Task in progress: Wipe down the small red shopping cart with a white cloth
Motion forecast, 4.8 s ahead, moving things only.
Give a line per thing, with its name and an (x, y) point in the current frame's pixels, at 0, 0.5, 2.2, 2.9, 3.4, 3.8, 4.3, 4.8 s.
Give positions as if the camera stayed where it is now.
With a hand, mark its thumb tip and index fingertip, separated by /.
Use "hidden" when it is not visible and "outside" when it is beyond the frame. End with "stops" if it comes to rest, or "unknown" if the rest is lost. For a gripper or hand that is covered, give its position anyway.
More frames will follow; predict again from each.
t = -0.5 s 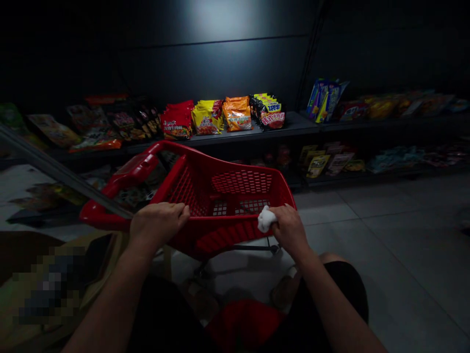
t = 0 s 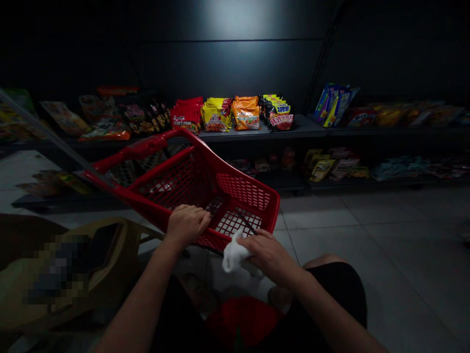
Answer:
small red shopping cart: (206, 194) (203, 195) (224, 200) (230, 201) (230, 208) (230, 206) (232, 211) (232, 212)
white cloth: (235, 253) (246, 255) (248, 244) (260, 249) (257, 231) (256, 197) (255, 171) (256, 188)
left hand: (211, 214)/(206, 222) (207, 215)/(203, 221) (202, 199)/(184, 186) (204, 206)/(195, 187) (205, 211)/(192, 192) (204, 212)/(190, 193) (205, 217)/(191, 197) (204, 221)/(190, 200)
right hand: (248, 257)/(238, 241) (252, 249)/(251, 247) (249, 249)/(244, 241) (269, 247)/(256, 243) (266, 236)/(254, 228) (262, 201)/(254, 194) (256, 170)/(252, 167) (259, 190)/(253, 185)

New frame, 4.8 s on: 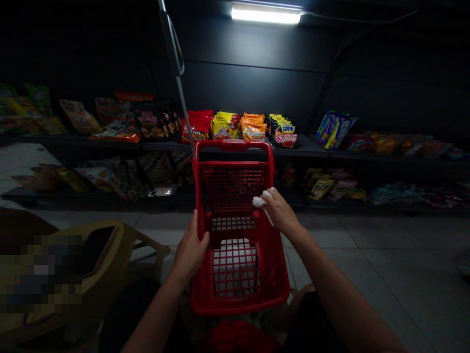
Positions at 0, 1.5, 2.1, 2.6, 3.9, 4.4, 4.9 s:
small red shopping cart: (236, 226) (235, 208) (232, 202) (231, 198) stops
white cloth: (261, 203) (209, 293) (269, 245) (221, 264) (252, 267) (252, 268) (244, 272)
left hand: (208, 232)/(196, 209) (211, 223)/(200, 201) (212, 210)/(202, 190) (210, 208)/(202, 187) (210, 213)/(196, 196) (211, 218)/(204, 199) (211, 219)/(203, 199)
right hand: (265, 205)/(258, 199) (216, 305)/(206, 297) (265, 262)/(264, 246) (222, 285)/(219, 267) (256, 262)/(262, 257) (255, 264)/(258, 261) unknown

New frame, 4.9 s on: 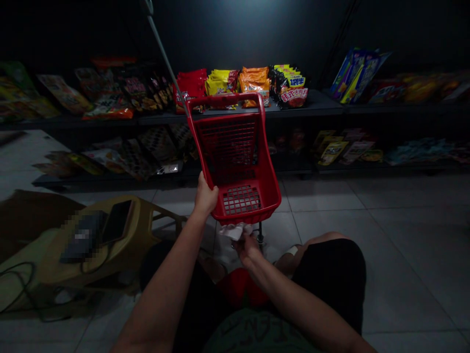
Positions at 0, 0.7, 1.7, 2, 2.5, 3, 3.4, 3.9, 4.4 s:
small red shopping cart: (234, 165) (235, 166) (236, 164) (235, 166) (239, 182) (239, 183) (238, 188) (239, 193) (241, 188)
white cloth: (252, 231) (242, 236) (266, 229) (272, 204) (222, 251) (225, 234) (219, 220) (215, 141) (247, 147)
left hand: (216, 187)/(205, 169) (217, 187)/(208, 169) (215, 183)/(204, 168) (215, 181)/(205, 170) (192, 196)/(202, 187) (199, 187)/(198, 178) (201, 193)/(197, 184) (208, 185)/(186, 175) (205, 176)/(196, 157)

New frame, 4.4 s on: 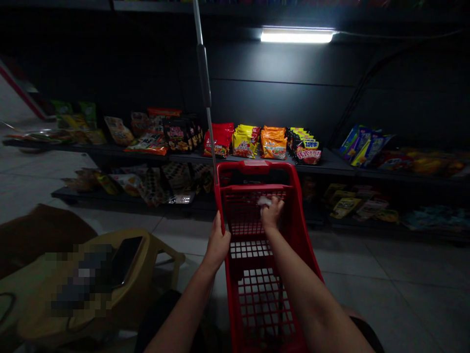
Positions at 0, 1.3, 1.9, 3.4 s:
small red shopping cart: (261, 251) (262, 262) stops
white cloth: (267, 202) (234, 207) (238, 219) (261, 217)
left hand: (227, 231)/(220, 209) (225, 237)/(218, 213) (224, 238)/(217, 212) (224, 246)/(230, 221)
right hand: (267, 206)/(266, 198) (232, 218)/(224, 212) (238, 225)/(230, 221) (264, 216)/(261, 210)

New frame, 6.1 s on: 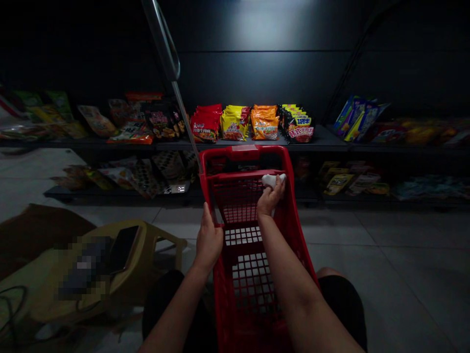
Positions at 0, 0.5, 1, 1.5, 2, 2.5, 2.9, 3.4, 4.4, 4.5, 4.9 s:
small red shopping cart: (253, 243) (254, 243) (253, 245) (253, 244) (255, 243) (254, 244) (254, 243) (253, 241) (254, 234) stops
white cloth: (272, 181) (267, 192) (246, 204) (229, 215) (244, 211) (260, 208) (229, 190) (221, 177) (266, 183) (265, 181) (233, 174)

